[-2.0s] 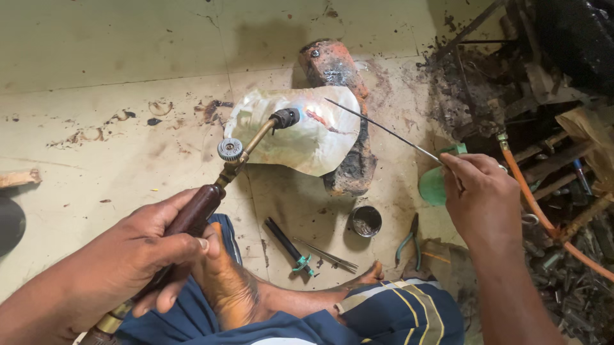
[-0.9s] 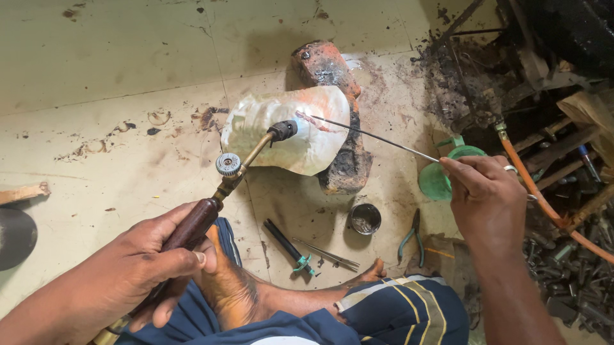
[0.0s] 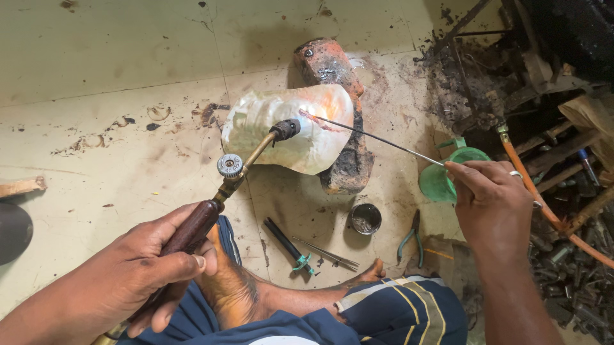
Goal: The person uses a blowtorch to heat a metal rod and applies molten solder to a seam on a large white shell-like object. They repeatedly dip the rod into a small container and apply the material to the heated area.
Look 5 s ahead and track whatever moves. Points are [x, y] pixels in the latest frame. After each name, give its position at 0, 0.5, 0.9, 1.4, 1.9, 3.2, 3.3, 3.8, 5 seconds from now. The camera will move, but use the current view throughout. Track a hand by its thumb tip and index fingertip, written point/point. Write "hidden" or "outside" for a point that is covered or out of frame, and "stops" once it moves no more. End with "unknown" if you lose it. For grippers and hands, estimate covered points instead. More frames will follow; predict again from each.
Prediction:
brass blowtorch with wooden handle: [228, 188] [228, 190] [229, 192] [233, 194] [234, 194] [260, 153] [265, 170] [233, 179] [236, 182]
long thin metal rod: [390, 144] [389, 145] [388, 145] [397, 143] [396, 145] [421, 137] [417, 141] [399, 147] [393, 149]
left hand: [199, 265]/[217, 233] [204, 268]/[218, 226] [213, 266]/[212, 245] [219, 266]/[216, 241] [221, 267]/[218, 242] [233, 221]/[243, 201] [239, 241]/[250, 215] [212, 241]/[222, 217] [215, 247]/[224, 217]
right hand: [453, 175]/[449, 163] [455, 175]/[446, 163] [454, 175]/[447, 163] [459, 174]/[457, 165] [456, 174]/[453, 164] [481, 183]/[484, 174] [477, 184]/[482, 175] [463, 182]/[461, 170] [460, 182]/[457, 170]

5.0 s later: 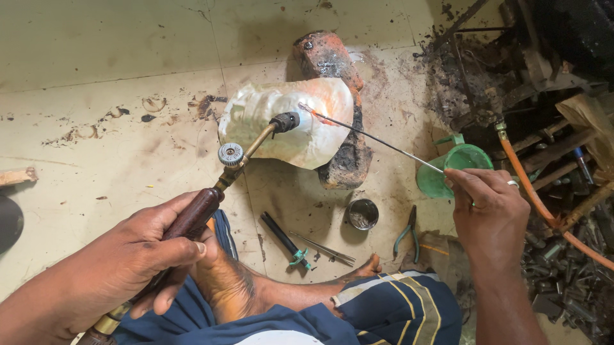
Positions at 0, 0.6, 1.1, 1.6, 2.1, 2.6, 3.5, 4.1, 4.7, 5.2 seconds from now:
brass blowtorch with wooden handle: [229, 176] [230, 178] [229, 180] [229, 182] [227, 183] [227, 183] [228, 182] [228, 182] [228, 185] [220, 186]
left hand: [208, 242]/[217, 212] [217, 243]/[214, 222] [209, 248]/[212, 221] [210, 252]/[218, 223] [205, 254]/[214, 220] [204, 256]/[215, 226] [208, 254]/[218, 221] [200, 258]/[214, 221] [211, 256]/[218, 223] [192, 261]/[207, 219]

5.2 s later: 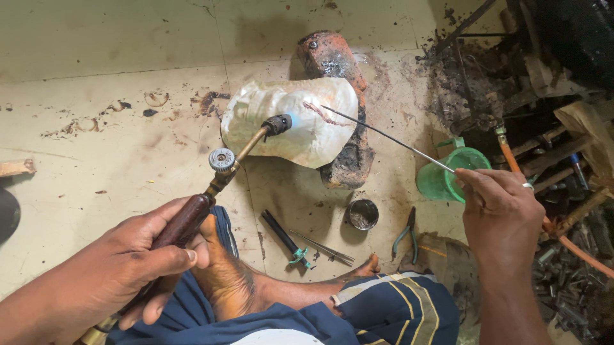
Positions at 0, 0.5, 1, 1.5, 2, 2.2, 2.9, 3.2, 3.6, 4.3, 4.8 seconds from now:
brass blowtorch with wooden handle: [220, 182] [233, 191] [235, 176] [236, 178] [234, 182] [231, 184] [235, 170] stops
long thin metal rod: [399, 143] [408, 147] [402, 145] [406, 138] [415, 131] [415, 129] [406, 127] [405, 124] [406, 122] [401, 120] [406, 125]
left hand: [190, 257]/[205, 215] [207, 264]/[217, 230] [209, 250]/[225, 215] [210, 252]/[223, 213] [214, 249]/[219, 220] [215, 252]/[220, 222] [207, 244]/[220, 218] [203, 242]/[220, 208] [210, 242]/[218, 218] [203, 245]/[217, 223] [208, 247]/[219, 212]
right hand: [466, 182]/[463, 170] [469, 188]/[471, 177] [473, 184]/[466, 176] [480, 177]/[477, 166] [500, 164]/[490, 159] [499, 161]/[490, 158] [490, 161]/[480, 149] [492, 160]/[481, 146] [494, 158]/[482, 144] [492, 154]/[475, 138] [495, 159]/[483, 144]

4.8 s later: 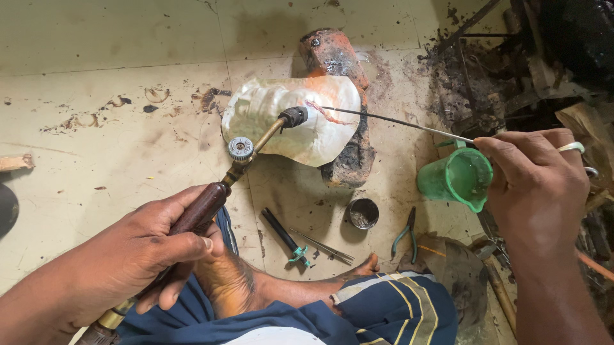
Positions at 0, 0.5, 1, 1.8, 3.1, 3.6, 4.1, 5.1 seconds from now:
left hand: [211, 243]/[221, 209] [213, 243]/[224, 214] [217, 239]/[215, 224] [210, 242]/[218, 208] [207, 245]/[222, 211] [214, 243]/[209, 236] [218, 241]/[218, 218] [218, 238]/[217, 225]

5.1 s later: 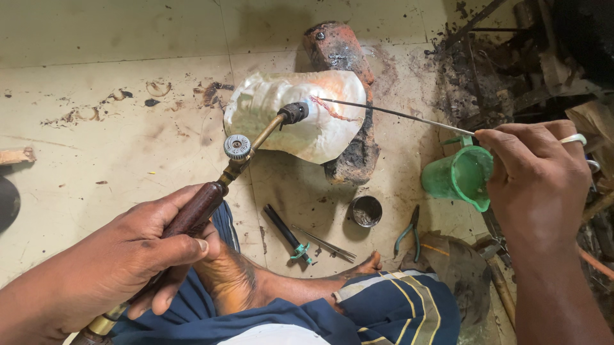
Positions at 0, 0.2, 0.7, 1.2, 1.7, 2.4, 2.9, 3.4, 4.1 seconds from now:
left hand: [219, 235]/[219, 223] [218, 238]/[220, 219] [210, 238]/[216, 217] [216, 238]/[215, 224] [213, 240]/[217, 221] [206, 249]/[209, 235] [212, 245]/[211, 238] [209, 247]/[210, 232] [208, 246]/[212, 238]

